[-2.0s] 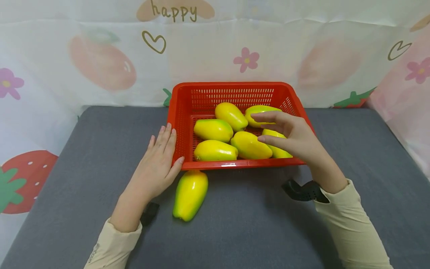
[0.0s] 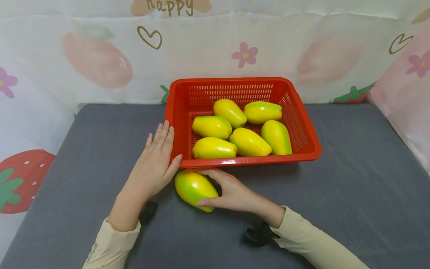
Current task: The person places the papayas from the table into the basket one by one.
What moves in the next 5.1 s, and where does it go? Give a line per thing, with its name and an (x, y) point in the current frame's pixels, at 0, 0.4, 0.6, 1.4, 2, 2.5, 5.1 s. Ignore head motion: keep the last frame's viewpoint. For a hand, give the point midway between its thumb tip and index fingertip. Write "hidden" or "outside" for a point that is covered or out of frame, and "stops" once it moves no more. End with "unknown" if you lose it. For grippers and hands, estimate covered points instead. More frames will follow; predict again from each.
yellow-green papaya: (196, 190) (196, 187) (196, 187) (196, 190) (199, 197) (213, 181) (259, 108)
right hand: (196, 183) (195, 185) (196, 184) (195, 186) (199, 192) (212, 179) (254, 109)

